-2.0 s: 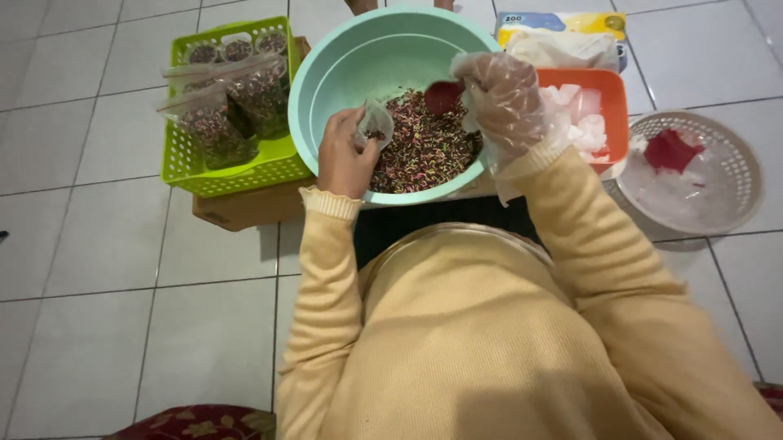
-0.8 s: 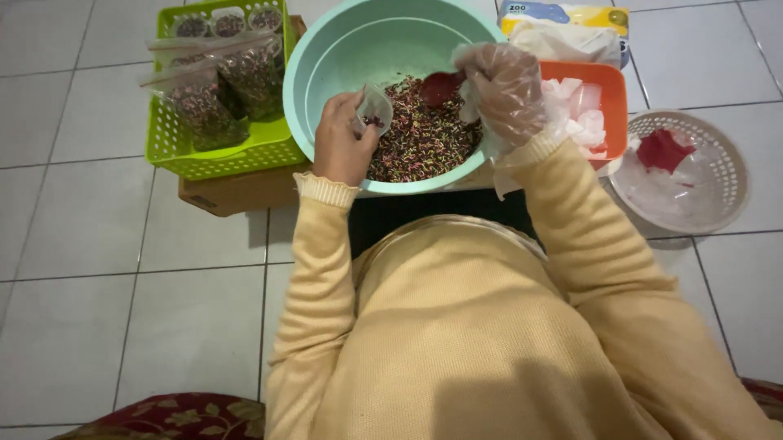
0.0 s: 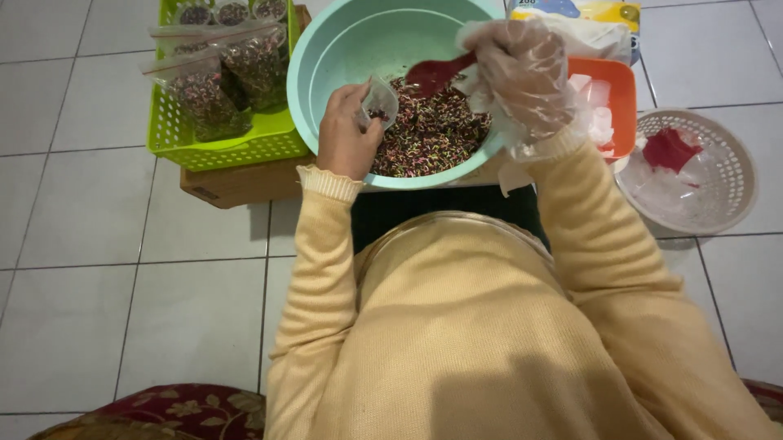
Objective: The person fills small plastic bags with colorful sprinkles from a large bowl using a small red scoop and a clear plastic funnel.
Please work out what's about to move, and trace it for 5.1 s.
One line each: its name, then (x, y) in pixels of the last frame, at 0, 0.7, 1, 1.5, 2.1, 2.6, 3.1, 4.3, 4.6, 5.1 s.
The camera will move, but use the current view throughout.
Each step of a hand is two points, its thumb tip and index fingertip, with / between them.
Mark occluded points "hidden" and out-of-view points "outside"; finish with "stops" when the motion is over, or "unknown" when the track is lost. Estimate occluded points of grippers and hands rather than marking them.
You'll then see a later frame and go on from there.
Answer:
small red plastic scoop: (438, 73) (436, 85) (439, 89) (394, 77) (442, 92) (441, 96) (408, 71) (451, 78) (411, 59) (432, 84)
right hand: (491, 46)/(462, 44) (461, 72)/(448, 69) (481, 65)/(459, 68) (449, 59)/(430, 59) (469, 67)/(450, 72) (485, 68)/(462, 72) (467, 58)/(444, 57) (487, 56)/(468, 55) (454, 68)/(439, 46) (447, 84)/(436, 68)

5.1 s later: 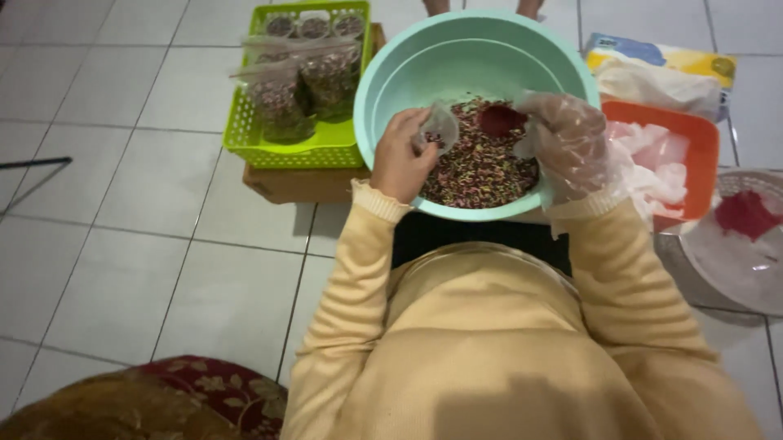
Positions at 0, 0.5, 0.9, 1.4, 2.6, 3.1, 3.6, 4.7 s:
small red plastic scoop: (502, 120) (506, 127) (507, 98) (506, 100) (511, 117) (489, 108) (508, 125) (515, 104)
right hand: (517, 121)/(510, 106) (514, 103)/(501, 100) (530, 86)/(508, 90) (527, 99)/(512, 92) (563, 96)/(543, 99) (533, 98)/(514, 93) (536, 112)/(519, 106) (544, 106)/(532, 95)

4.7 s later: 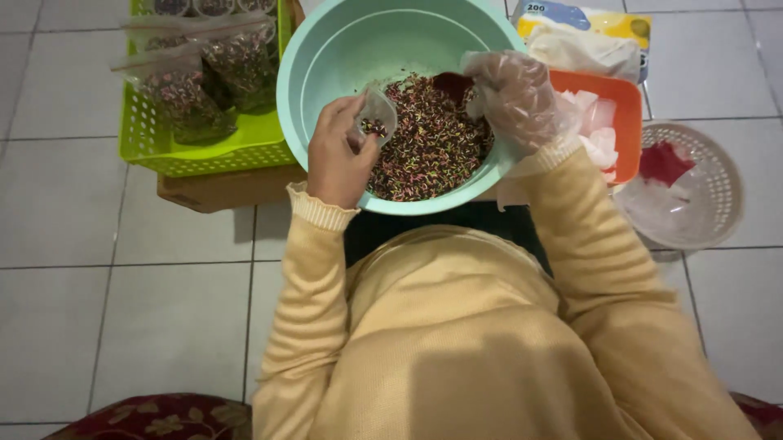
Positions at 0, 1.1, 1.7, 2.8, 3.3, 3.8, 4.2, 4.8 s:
small red plastic scoop: (453, 86) (434, 84) hidden (465, 103) (433, 92) (451, 106) (458, 95) (443, 103)
right hand: (482, 86)/(469, 75) (480, 73)/(470, 62) (488, 109)/(474, 95) (509, 100)/(484, 85) (486, 68)/(462, 76) (479, 81)/(461, 90) (511, 82)/(486, 74) (466, 97)/(453, 96)

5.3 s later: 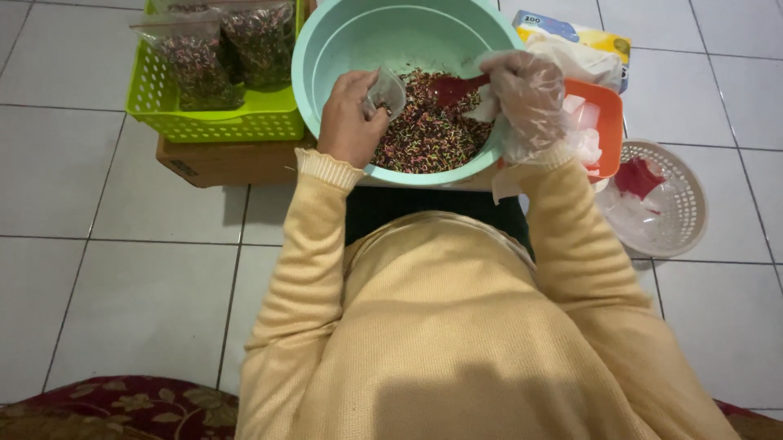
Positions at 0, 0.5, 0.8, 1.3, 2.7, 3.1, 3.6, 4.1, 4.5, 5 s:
small red plastic scoop: (456, 88) (446, 66) (455, 87) (452, 79) (440, 61) (453, 80) (455, 71) (461, 64) (451, 79) (453, 71)
small clear plastic bag: (384, 98) (385, 94) (384, 96) (383, 96) (383, 92) (382, 93) (381, 93) (375, 90) (360, 81) (370, 97)
left hand: (380, 109)/(375, 70) (379, 109)/(375, 71) (378, 110)/(373, 70) (378, 108)/(373, 72) (375, 108)/(374, 64) (374, 106)/(374, 65) (374, 106)/(372, 67) (367, 96)/(368, 55) (347, 81)/(353, 38) (354, 94)/(360, 70)
right hand: (495, 62)/(482, 68) (479, 59)/(467, 54) (483, 65)/(475, 65) (500, 50)/(484, 60) (479, 57)/(484, 102) (479, 90)/(472, 68) (505, 53)/(483, 53) (488, 74)/(471, 53) (475, 68)/(462, 69) (490, 75)/(465, 63)

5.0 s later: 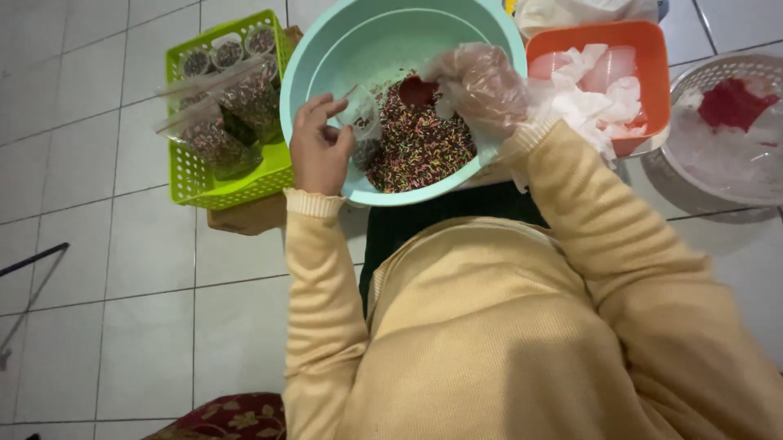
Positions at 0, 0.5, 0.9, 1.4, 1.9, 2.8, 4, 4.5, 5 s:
small red plastic scoop: (418, 90) (425, 90) (362, 87) (417, 105) (376, 91) (409, 96) (412, 91) (411, 90) (423, 99)
left hand: (345, 128)/(345, 103) (342, 128)/(347, 110) (347, 124)/(344, 104) (343, 135)/(354, 112) (358, 136)/(360, 125) (357, 131)/(361, 128) (361, 135)/(362, 128) (358, 134)/(360, 126) (353, 133)/(356, 125)
right hand: (459, 82)/(429, 77) (463, 60)/(440, 65) (412, 74)/(394, 68) (445, 93)/(430, 93) (427, 65)/(396, 74) (451, 61)/(435, 73) (453, 58)/(436, 67) (441, 72)/(422, 70) (444, 83)/(431, 83)

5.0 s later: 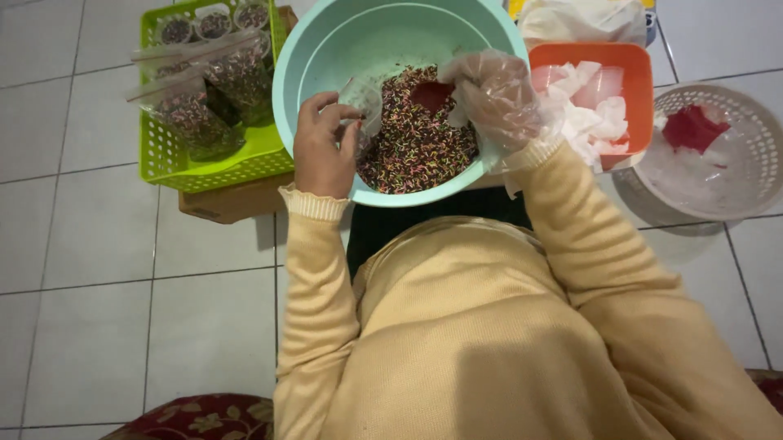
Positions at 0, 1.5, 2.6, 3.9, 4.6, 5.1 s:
small red plastic scoop: (433, 94) (438, 94) (432, 88) (418, 72) (413, 71) (400, 69)
right hand: (456, 80)/(443, 79) (465, 70)/(447, 75) (454, 76)/(438, 78) (452, 61)/(430, 63) (457, 42)/(439, 42) (431, 48)/(418, 55)

